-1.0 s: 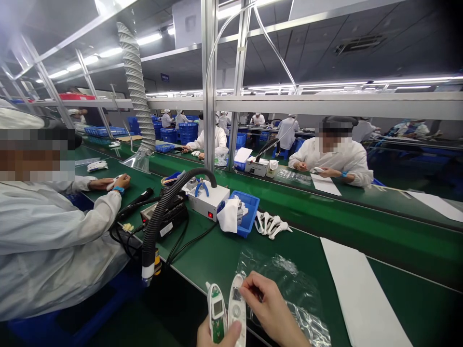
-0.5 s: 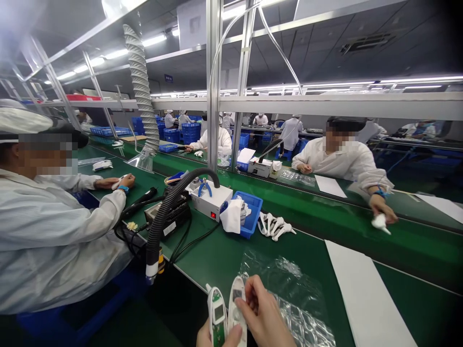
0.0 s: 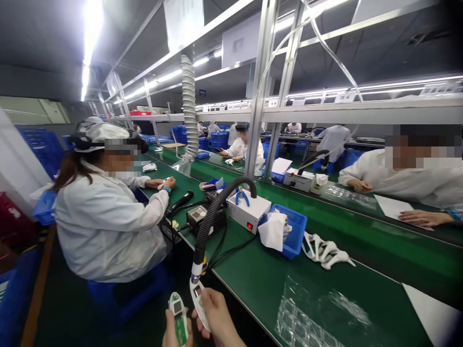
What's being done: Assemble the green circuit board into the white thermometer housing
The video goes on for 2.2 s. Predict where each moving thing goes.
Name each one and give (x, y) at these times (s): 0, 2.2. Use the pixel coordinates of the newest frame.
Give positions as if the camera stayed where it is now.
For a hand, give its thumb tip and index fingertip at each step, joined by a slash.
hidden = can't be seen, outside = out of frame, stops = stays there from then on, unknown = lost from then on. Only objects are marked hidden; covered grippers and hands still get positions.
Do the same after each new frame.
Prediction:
right hand: (204, 285)/(196, 300) (280, 288)/(268, 284)

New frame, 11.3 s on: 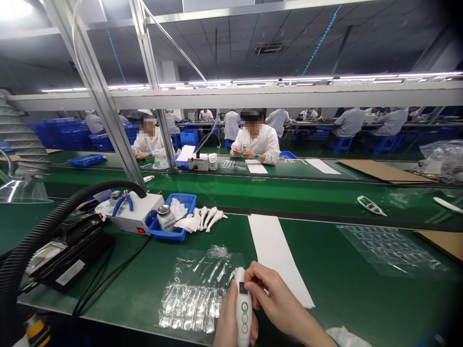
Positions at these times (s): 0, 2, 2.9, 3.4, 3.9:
white thermometer body with green circuit board: (241, 307) (246, 183) stops
white thermometer front cover: (244, 307) (245, 183) stops
white thermometer body with green circuit board: (371, 205) (371, 205) (262, 255) (230, 285) (177, 279)
right hand: (247, 279)/(250, 292) (300, 205)/(303, 202) (268, 228)/(262, 241) (240, 276)/(243, 282) (223, 253)/(225, 259)

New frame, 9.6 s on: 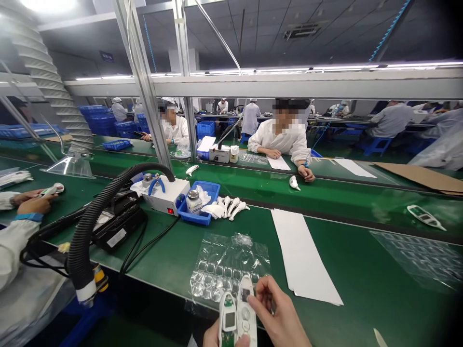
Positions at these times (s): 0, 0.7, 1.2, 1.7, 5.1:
white thermometer body with green circuit board: hidden outside outside outside (295, 274)
white thermometer front cover: (247, 310) (133, 319) (93, 335) (99, 338) (302, 278)
right hand: (251, 292)/(256, 300) (128, 307)/(130, 319) (91, 312)/(89, 341) (99, 311)/(96, 336) (317, 254)/(317, 258)

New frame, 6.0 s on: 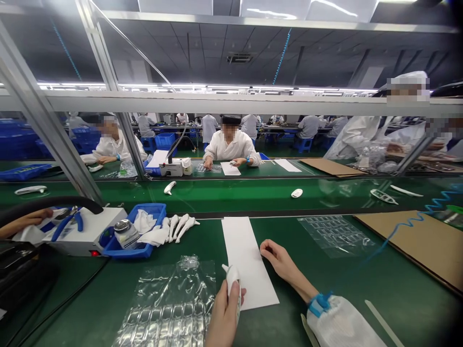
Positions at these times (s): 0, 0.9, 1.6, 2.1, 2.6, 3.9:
white thermometer body with green circuit board: (232, 286) (213, 321) (212, 324) (205, 328) (205, 320) (245, 192)
white thermometer front cover: (238, 293) (215, 321) (213, 325) (207, 329) (206, 321) (244, 190)
left hand: (236, 279)/(239, 280) (211, 286)/(233, 309) (210, 289)/(232, 301) (209, 296)/(225, 313) (215, 311)/(212, 304) (214, 242)/(207, 233)
right hand: (262, 247)/(263, 254) (224, 292)/(225, 302) (223, 292)/(222, 303) (216, 297)/(213, 285) (209, 300)/(208, 304) (204, 240)/(204, 227)

